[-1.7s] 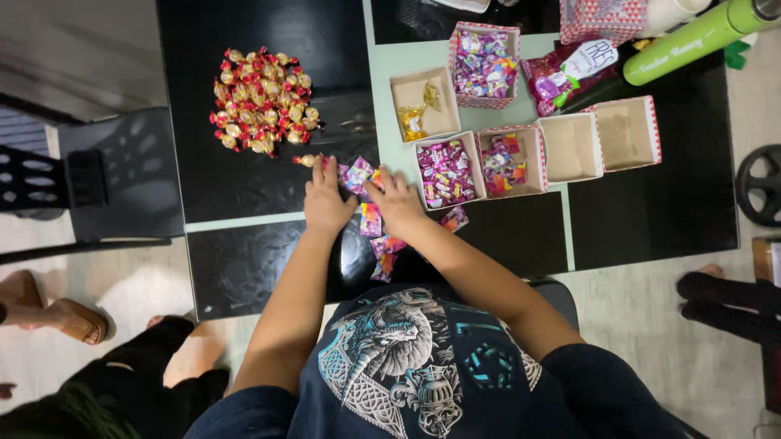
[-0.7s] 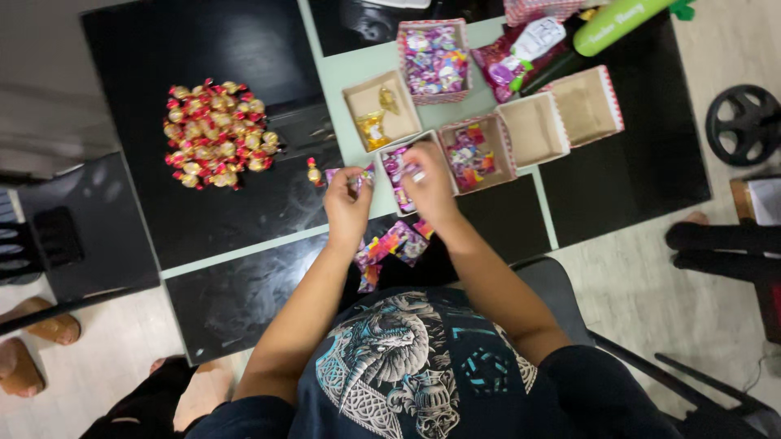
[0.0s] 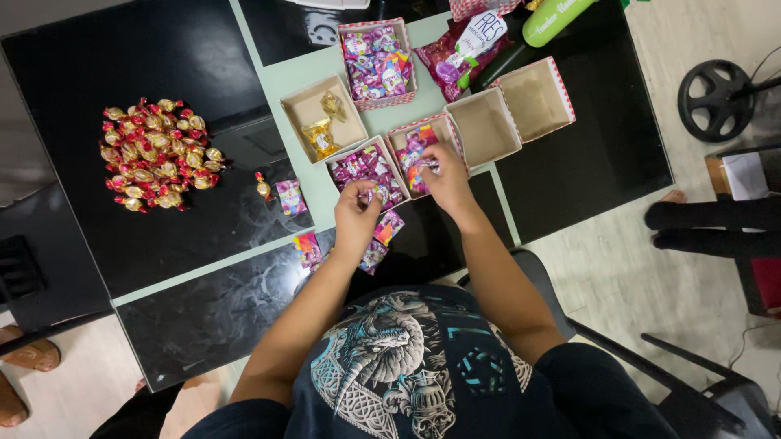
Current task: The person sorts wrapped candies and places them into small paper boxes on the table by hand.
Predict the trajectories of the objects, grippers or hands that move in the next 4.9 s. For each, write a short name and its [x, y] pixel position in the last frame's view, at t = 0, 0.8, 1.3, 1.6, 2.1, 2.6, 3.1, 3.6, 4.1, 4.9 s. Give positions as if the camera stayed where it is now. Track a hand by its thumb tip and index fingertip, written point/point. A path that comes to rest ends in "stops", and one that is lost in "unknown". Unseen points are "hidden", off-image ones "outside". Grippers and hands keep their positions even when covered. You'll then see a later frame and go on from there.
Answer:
purple candy packet: [376, 195] [370, 191] [376, 181] [397, 165] hidden hidden hidden hidden hidden hidden
purple candy packet: [426, 165] [405, 143] [405, 146] hidden hidden hidden hidden hidden hidden hidden
purple candy packet: [389, 227] [389, 227] [389, 227] [389, 227] [389, 227] [366, 248] [394, 236] hidden hidden hidden
purple candy packet: hidden hidden hidden hidden hidden [351, 250] [373, 244] [416, 193] [406, 170] hidden
purple candy packet: [372, 255] [372, 255] [372, 255] [372, 255] [372, 255] [372, 255] [372, 255] [372, 255] [372, 255] [342, 253]
purple candy packet: [307, 249] [307, 249] [307, 249] [307, 249] [307, 249] [307, 249] [307, 249] [307, 249] [307, 249] [308, 231]
left hand: [379, 195]/[373, 186] [371, 191]/[365, 184] [374, 187]/[368, 178] [394, 172]/[388, 169] [375, 190]/[370, 180] [358, 253]/[347, 242] [377, 245]/[372, 240] [410, 189]/[407, 190] [406, 168]/[405, 160] [324, 234]/[299, 218]
right hand: [421, 168]/[425, 155] [408, 161]/[409, 138] [411, 156]/[409, 135] [426, 161]/[425, 146] [413, 193]/[412, 185] [383, 242]/[373, 231] [393, 237]/[403, 224] [467, 172]/[475, 158] [441, 209]/[441, 198] [366, 244]/[368, 234]

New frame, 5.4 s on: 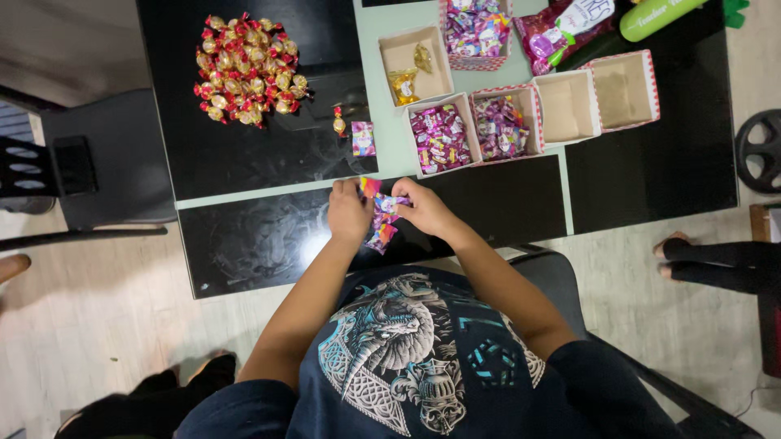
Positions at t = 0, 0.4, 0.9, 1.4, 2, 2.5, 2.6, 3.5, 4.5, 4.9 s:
purple candy packet: [362, 138] [362, 138] [362, 138] [362, 138] [362, 138] [362, 138] [362, 138] [362, 138] [362, 138] [389, 117]
purple candy packet: [392, 204] [419, 191] [562, 145] hidden hidden hidden hidden hidden hidden hidden
purple candy packet: [369, 188] [394, 172] [477, 157] [485, 141] hidden hidden hidden hidden hidden hidden
purple candy packet: [384, 227] [384, 227] hidden hidden [427, 220] [415, 211] [428, 203] hidden hidden hidden
purple candy packet: [378, 240] [378, 240] [378, 240] [378, 240] [378, 240] [393, 219] [393, 214] [503, 161] hidden hidden
left hand: [370, 200]/[359, 183] [391, 178]/[388, 180] [473, 156]/[467, 170] [488, 134]/[487, 128] [383, 200]/[373, 195] [401, 223]/[387, 218] [403, 213]/[391, 217] [501, 152]/[496, 160] [402, 147]/[399, 141] [376, 145]/[373, 137]
right hand: [393, 208]/[395, 197] [415, 194]/[418, 181] [535, 158]/[547, 140] [498, 195]/[497, 186] [412, 230]/[398, 205] [410, 211]/[412, 201] [414, 208]/[419, 198] [560, 157]/[563, 146] [450, 165]/[449, 155] [383, 163]/[380, 134]

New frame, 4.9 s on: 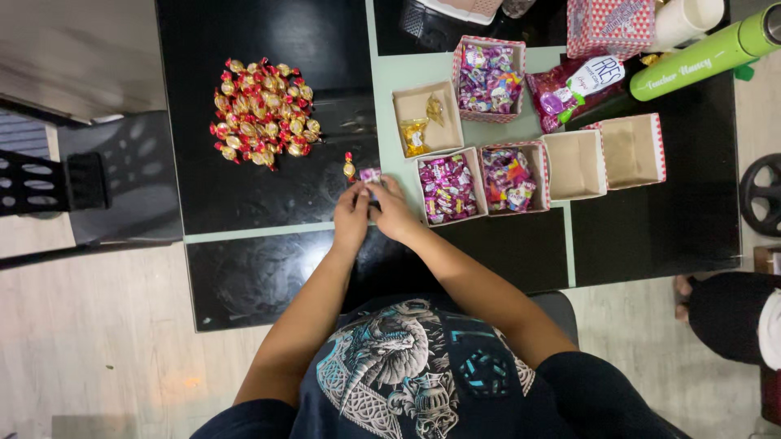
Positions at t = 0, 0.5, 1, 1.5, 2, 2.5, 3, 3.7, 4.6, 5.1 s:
purple candy packet: [370, 177] [450, 184] hidden hidden hidden hidden hidden hidden hidden hidden
handful of purple candy packets: hidden hidden hidden hidden hidden [519, 18] outside [473, 82] [335, 207] [343, 208]
left hand: [364, 192]/[362, 183] [416, 192]/[416, 176] [471, 223]/[478, 195] [463, 207]/[474, 197] [488, 149]/[485, 124] [488, 80]/[479, 64] [496, 75]/[491, 67] [398, 127]/[391, 128] [328, 210]/[321, 202] [331, 207]/[324, 201]
right hand: [370, 208]/[368, 182] [449, 186]/[453, 178] [515, 199]/[517, 185] [513, 200]/[510, 194] [519, 117]/[536, 82] [498, 86]/[499, 25] [514, 64]/[517, 29] [453, 106]/[468, 79] [361, 218]/[347, 202] [362, 220]/[353, 201]

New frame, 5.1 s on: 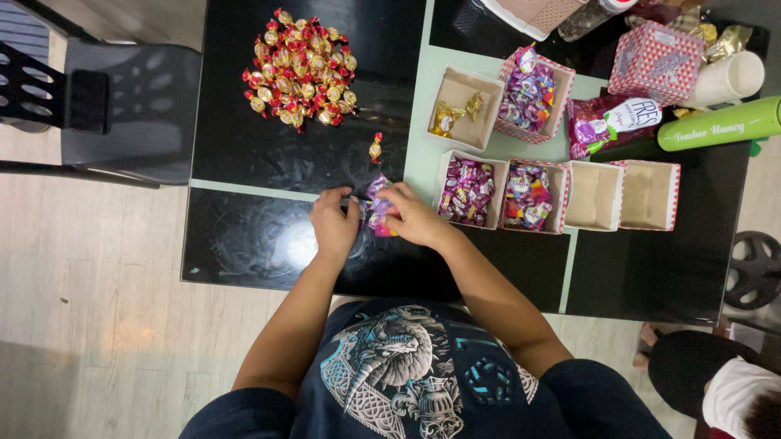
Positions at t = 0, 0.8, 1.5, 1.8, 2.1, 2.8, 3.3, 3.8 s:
red checkered paper box of purple candies: [532, 96] [539, 114] [548, 98] [535, 97] [410, 98] [456, 105] [484, 126] [484, 126]
paper box of gold candies: [465, 109] [465, 109] [465, 109] [465, 109] [470, 109] [522, 122] [547, 138] [547, 138]
handful of purple candy packets: [379, 207] [407, 209] stops
left hand: [355, 200]/[349, 192] [486, 160]/[488, 137] [519, 129]/[513, 110] [501, 126]/[485, 101] [377, 119]/[373, 104] [421, 118]/[414, 105] [429, 139]/[422, 118] [390, 149]/[387, 135]
right hand: [385, 220]/[379, 198] [524, 142]/[559, 101] [583, 126]/[588, 118] [568, 128]/[576, 116] [487, 132]/[482, 123] [524, 144]/[534, 130] [467, 139]/[483, 101] [456, 131]/[454, 111]

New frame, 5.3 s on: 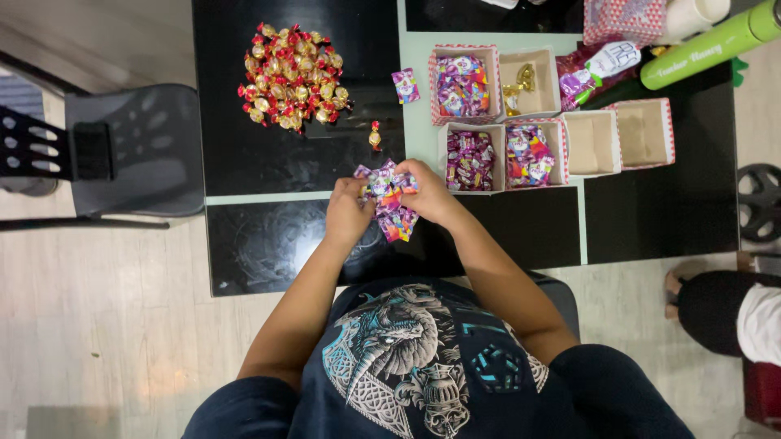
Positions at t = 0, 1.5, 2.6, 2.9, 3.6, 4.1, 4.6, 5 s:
gold candy with red ends: [375, 137] [351, 124] [348, 113] stops
handful of purple candy packets: [386, 184] [402, 157] [402, 157] [402, 157] hidden hidden hidden hidden
purple candy packet: [405, 85] [410, 127] hidden hidden hidden hidden hidden hidden
handful of purple candy packets: hidden hidden [485, 55] [493, 46] [433, 154] [409, 184] [420, 169] [442, 149]
left hand: [373, 201]/[367, 182] [382, 151]/[365, 130] [469, 95]/[457, 75] [464, 101]/[457, 81] [389, 164]/[390, 165] [375, 186]/[368, 175] [404, 191]/[399, 172] [417, 168]/[414, 149]
right hand: [400, 199]/[396, 174] [422, 159]/[411, 149] [456, 100]/[468, 66] [477, 88]/[475, 66] [417, 166]/[410, 158] [414, 202]/[413, 192] [428, 186]/[426, 167] [446, 171]/[447, 152]

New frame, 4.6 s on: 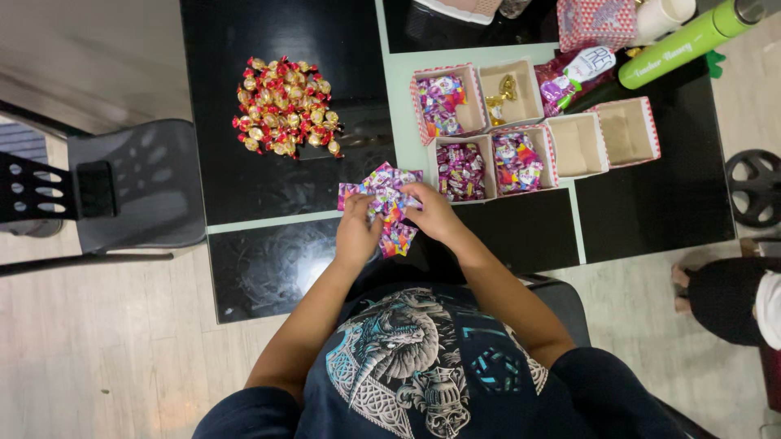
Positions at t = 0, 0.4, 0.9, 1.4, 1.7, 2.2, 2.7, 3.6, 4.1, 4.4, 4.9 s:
handful of purple candy packets: [389, 199] [408, 179] [371, 158] [371, 158] [371, 158] [371, 158] [371, 158] [379, 187] [351, 201] stops
handful of purple candy packets: hidden hidden hidden [420, 102] [416, 105] [404, 148] [365, 188] hidden hidden hidden hidden
handful of purple candy packets: hidden hidden hidden hidden hidden [430, 77] [430, 77] [430, 77] [430, 77] [418, 94] [418, 97]
left hand: [380, 218]/[374, 200] [390, 195]/[386, 177] [433, 131]/[426, 107] [426, 138]/[418, 106] [423, 136]/[414, 109] [390, 144]/[402, 145] [369, 193]/[360, 185] [366, 177]/[364, 167] [388, 148]/[381, 132] [410, 138]/[398, 115] [416, 140]/[404, 119]
right hand: [405, 211]/[402, 193] [421, 196]/[420, 177] [456, 130]/[461, 113] [414, 118]/[423, 101] [416, 115]/[424, 110] [408, 155]/[403, 143] [409, 146]/[410, 136] [391, 198]/[389, 193] [431, 120]/[436, 83] [411, 127]/[421, 84] [430, 129]/[419, 114]

